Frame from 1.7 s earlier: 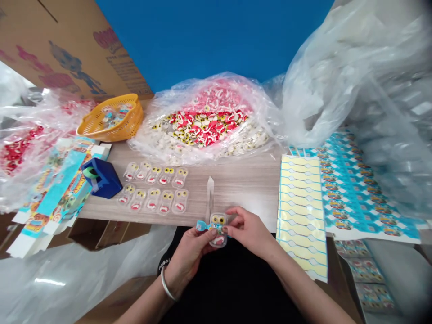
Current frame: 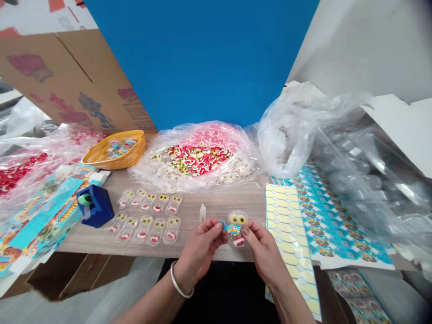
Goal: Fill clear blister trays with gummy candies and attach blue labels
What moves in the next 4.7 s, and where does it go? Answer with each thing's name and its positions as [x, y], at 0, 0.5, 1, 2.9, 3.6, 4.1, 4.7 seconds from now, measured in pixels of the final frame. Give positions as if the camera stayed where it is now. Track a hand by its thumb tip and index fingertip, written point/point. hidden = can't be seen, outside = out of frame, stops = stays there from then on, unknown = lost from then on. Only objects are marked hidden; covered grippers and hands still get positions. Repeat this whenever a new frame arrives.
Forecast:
clear blister tray with gummy eyes and mouth: [237, 229] [212, 219] hidden hidden hidden hidden hidden
blue label strip: [230, 229] [211, 220] hidden hidden hidden hidden hidden
yellow label backing sheet: [290, 241] [290, 241] [282, 237] [318, 321] stops
sheet of blue printed labels: [321, 218] [321, 218] [321, 218] [321, 218] [327, 210] [316, 220] [307, 221]
left hand: [226, 225]/[223, 227] [207, 218]/[210, 219] [163, 149]/[161, 146] [263, 216]/[268, 208] [277, 219]/[279, 215] [293, 220]/[287, 219] [273, 249]/[268, 245]
right hand: [242, 228]/[238, 233] [211, 222]/[212, 223] [278, 213]/[278, 212] unknown

